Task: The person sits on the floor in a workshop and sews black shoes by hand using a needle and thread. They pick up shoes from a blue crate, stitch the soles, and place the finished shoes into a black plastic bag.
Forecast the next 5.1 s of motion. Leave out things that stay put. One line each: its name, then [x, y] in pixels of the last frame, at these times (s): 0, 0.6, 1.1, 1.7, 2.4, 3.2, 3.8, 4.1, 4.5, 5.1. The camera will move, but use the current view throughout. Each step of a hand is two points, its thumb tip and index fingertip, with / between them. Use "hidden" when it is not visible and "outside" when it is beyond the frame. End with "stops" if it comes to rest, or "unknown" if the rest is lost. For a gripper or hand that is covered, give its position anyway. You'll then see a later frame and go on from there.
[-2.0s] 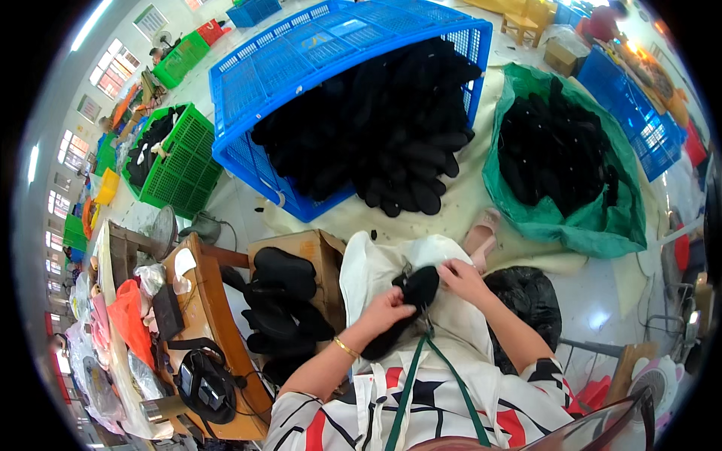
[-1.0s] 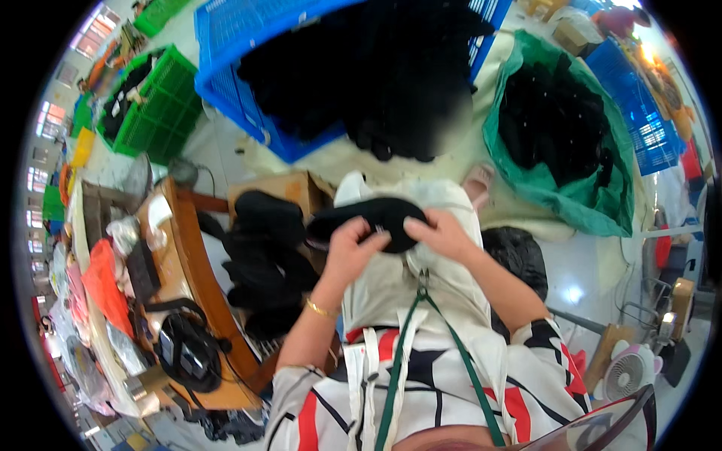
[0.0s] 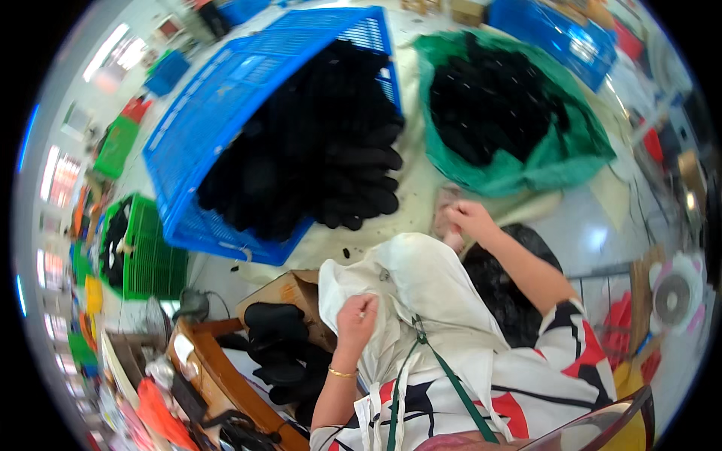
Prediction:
green woven sack of black shoes: [502, 110] [495, 108] [493, 103] [494, 105] [502, 127] stops
black plastic bag: [510, 282] [510, 282] [510, 282] [510, 282] [510, 282] [510, 282] [510, 282] [510, 282] [510, 282] [542, 257]
needle with black thread: hidden hidden hidden hidden [400, 273] [445, 234] [430, 288] [425, 297] [436, 291] [448, 262]
left hand: [373, 302]/[372, 299] [354, 290]/[352, 286] [353, 289]/[352, 285] [349, 295]/[349, 292] [407, 282]/[402, 260] [353, 320]/[357, 321] [419, 296]/[424, 291] [418, 289]/[423, 290] [429, 278]/[431, 282] [450, 272]/[450, 271]
right hand: [447, 211]/[446, 216] [453, 188]/[458, 178] [465, 188]/[468, 183] [460, 199]/[464, 200] [410, 271]/[408, 279] [463, 213]/[461, 218] [429, 298]/[424, 279] [454, 293]/[452, 284] [511, 289]/[508, 288] [526, 231]/[528, 232]

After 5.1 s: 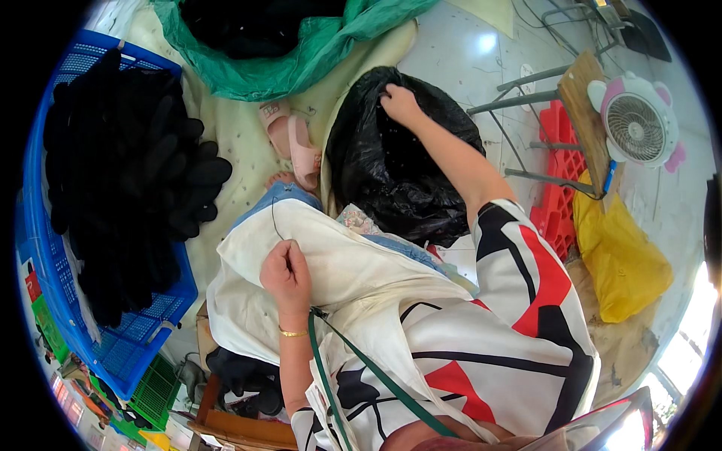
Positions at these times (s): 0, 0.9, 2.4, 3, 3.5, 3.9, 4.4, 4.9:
black plastic bag: [404, 158] [403, 161] [394, 174] stops
bunch of small black bows: hidden hidden [329, 280] [297, 343] stops
needle with black thread: [282, 239] [303, 252] hidden hidden [279, 328] [310, 205] [318, 184] [289, 264]
left hand: [294, 247]/[293, 247] [321, 255]/[316, 251] [226, 287]/[226, 286] [219, 343]/[214, 333] [282, 335]/[273, 316] [250, 325]/[252, 324] [212, 317]/[208, 317] [256, 312]/[250, 312]
right hand: [379, 95]/[383, 93] [380, 158]/[384, 140] [333, 282]/[311, 267] [281, 335]/[266, 324] [267, 322]/[269, 325] [323, 169]/[318, 185] [327, 189]/[321, 185] [290, 264]/[288, 262]

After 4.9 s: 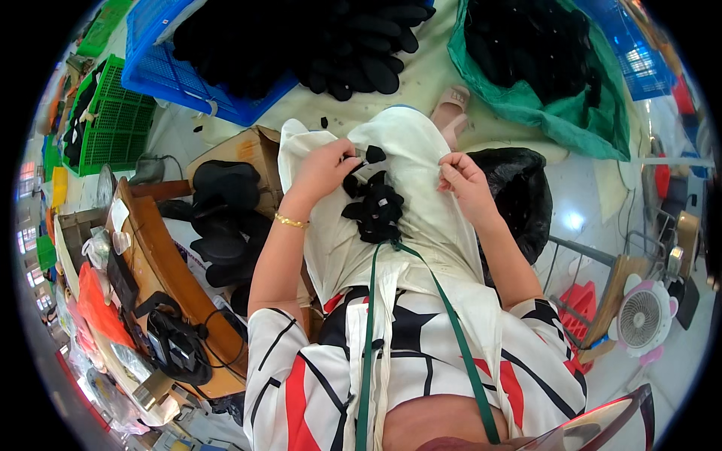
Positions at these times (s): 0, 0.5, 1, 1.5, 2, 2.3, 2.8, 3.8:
small black bow with pink gem: [363, 167] [375, 191] [348, 203] [343, 206] [351, 211] [353, 214] [355, 211] [382, 230]
needle with black thread: [441, 166] [391, 175] [407, 191] [423, 208] [397, 209] [398, 209] [402, 202] hidden
small metal thread snips: hidden hidden [394, 243] [410, 219] [392, 214] [384, 212] [397, 204] [380, 251]
left hand: [355, 164]/[351, 159] [369, 195]/[369, 197] [354, 201]/[356, 192] [350, 204]/[349, 196] [356, 212]/[352, 205] [362, 216]/[358, 209] [363, 214]/[357, 206] [387, 234]/[385, 224]
right hand: [444, 166]/[439, 164] [390, 179]/[388, 179] [377, 235]/[408, 228] [418, 236]/[412, 229] [396, 222]/[398, 218] [395, 226]/[399, 216] [401, 221]/[403, 213] [391, 225]/[402, 226]

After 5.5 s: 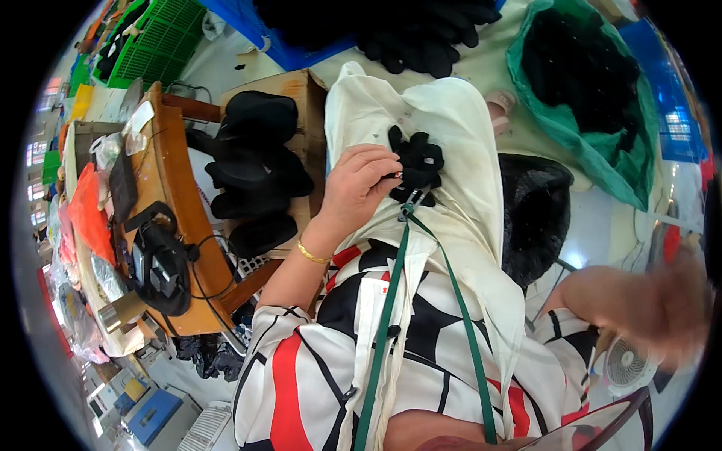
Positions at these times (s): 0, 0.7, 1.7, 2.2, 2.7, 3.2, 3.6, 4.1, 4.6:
black shoe: [246, 171] [246, 171] [246, 171] [246, 171] [246, 171] [246, 171] [246, 171] [245, 191] [250, 174]
small black bow with pink gem: [397, 177] [405, 190] [411, 206] [405, 195] [402, 182] [399, 180] [415, 175] [410, 169] [393, 169]
needle with black thread: hidden [414, 188] [410, 199] [413, 186] [430, 188] [492, 162] [425, 162] [419, 157] [408, 159]
left hand: [397, 180]/[399, 167] [398, 198]/[402, 184] [406, 208]/[407, 196] [409, 203]/[407, 193] [401, 188]/[402, 175] [407, 180]/[404, 175] [349, 156]/[347, 147] [223, 174]/[227, 198] [233, 153]/[234, 152]

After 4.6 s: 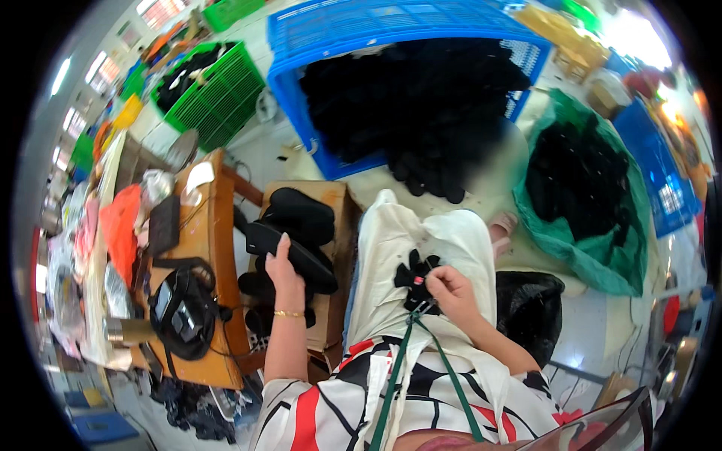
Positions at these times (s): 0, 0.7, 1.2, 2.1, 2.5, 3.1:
black shoe: [293, 256] [396, 274] [388, 277] stops
small black bow with pink gem: [419, 281] [452, 240] hidden hidden hidden hidden
needle with black thread: [431, 275] [463, 240] [430, 272] [405, 273] [399, 275] [401, 278]
left hand: [286, 234]/[285, 233] [410, 279]/[402, 293] [388, 270]/[393, 270] [392, 270]/[391, 265] [390, 273]/[389, 269] [392, 274]/[390, 271]
right hand: [429, 282]/[428, 283] [461, 246]/[458, 249] [435, 276]/[432, 273] [415, 281]/[412, 279] [410, 282]/[407, 280] [407, 280]/[407, 281]

